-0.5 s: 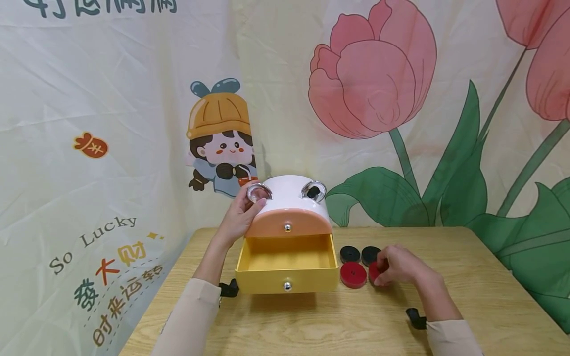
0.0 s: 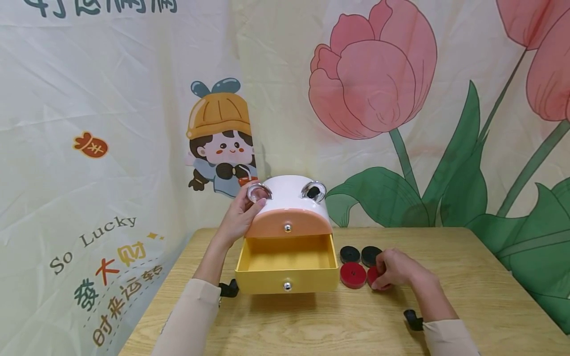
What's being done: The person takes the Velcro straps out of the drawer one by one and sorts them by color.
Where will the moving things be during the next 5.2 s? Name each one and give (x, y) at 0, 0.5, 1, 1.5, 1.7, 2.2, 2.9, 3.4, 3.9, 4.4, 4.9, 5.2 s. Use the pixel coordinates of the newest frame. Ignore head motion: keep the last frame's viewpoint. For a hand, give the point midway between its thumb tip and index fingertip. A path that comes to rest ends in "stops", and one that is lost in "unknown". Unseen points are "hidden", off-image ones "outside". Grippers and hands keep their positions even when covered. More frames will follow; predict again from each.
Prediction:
yellow drawer: (288, 267) (288, 267) (288, 267) (288, 267) (288, 267) (288, 267) (288, 267) (288, 267) (287, 266) (288, 262) (288, 257) (288, 254)
right hand: (360, 279) (360, 277) (350, 245) (336, 238) (330, 242) (311, 256) (279, 280) (272, 290) (271, 289) (271, 279) (269, 269) (270, 266)

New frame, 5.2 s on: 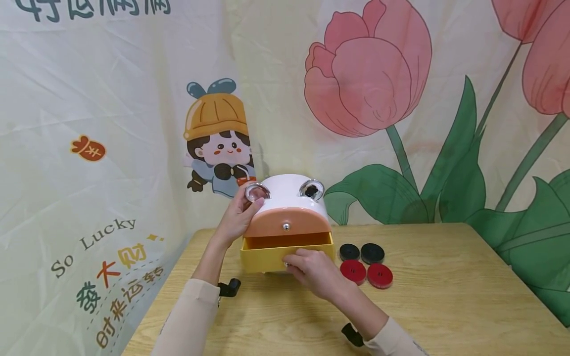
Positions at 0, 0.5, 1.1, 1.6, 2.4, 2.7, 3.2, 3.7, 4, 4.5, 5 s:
right hand: (269, 265) (270, 260) (270, 254) (271, 251) (271, 250) (272, 251) (270, 259) (273, 267) stops

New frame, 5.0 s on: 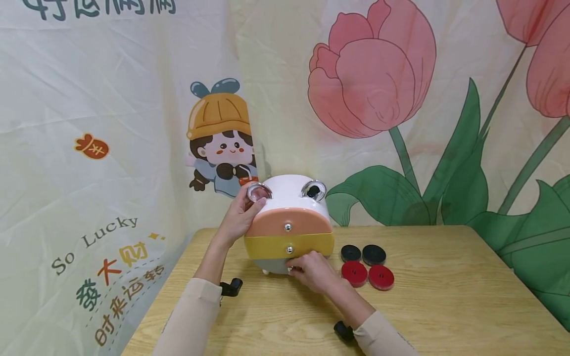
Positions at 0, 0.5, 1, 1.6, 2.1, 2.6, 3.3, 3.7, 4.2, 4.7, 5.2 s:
grey drawer: (287, 267) (287, 267) (287, 269) (287, 271) (288, 273) (288, 276) (289, 282) stops
right hand: (273, 269) (273, 270) (273, 274) (273, 279) (274, 283) (273, 288) (274, 303) (273, 306) (266, 286) (268, 279) (267, 281)

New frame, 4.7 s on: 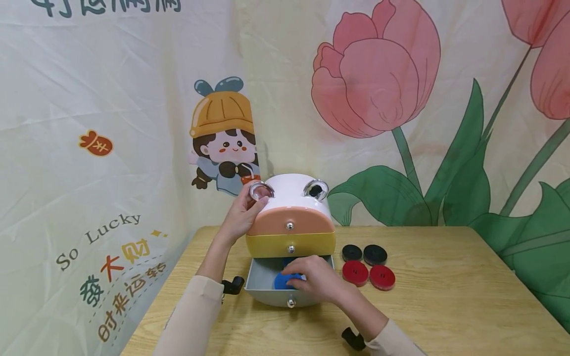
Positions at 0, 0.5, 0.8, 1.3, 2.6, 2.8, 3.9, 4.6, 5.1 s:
blue Velcro roll: (288, 282) (288, 282) (287, 281) (287, 282) (287, 280) (287, 279) (294, 272) (333, 248) (356, 256)
right hand: (270, 277) (269, 280) (270, 283) (272, 283) (270, 279) (269, 278) (277, 269) (319, 247) (337, 255)

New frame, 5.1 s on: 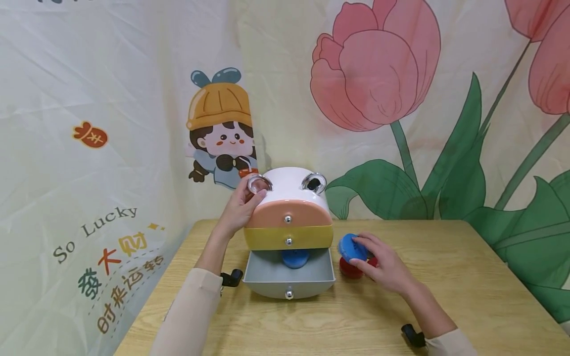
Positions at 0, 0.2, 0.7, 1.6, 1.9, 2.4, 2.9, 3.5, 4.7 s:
blue Velcro roll: (354, 249) (355, 266) (355, 287) stops
right hand: (334, 249) (335, 266) (337, 286) (339, 290) (340, 290) (339, 290) (339, 290) (340, 245) (285, 255)

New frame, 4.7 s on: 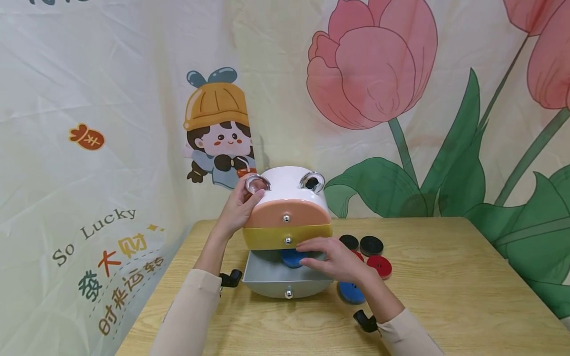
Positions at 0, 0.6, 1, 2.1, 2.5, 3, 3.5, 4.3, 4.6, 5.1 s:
blue Velcro roll: (293, 257) (293, 257) (294, 259) (289, 264) (289, 264) (288, 267) (284, 268) (284, 265) (287, 265) (298, 260)
right hand: (284, 255) (278, 261) (276, 265) (270, 264) (270, 263) (269, 265) (265, 267) (269, 270) (271, 270) (283, 267)

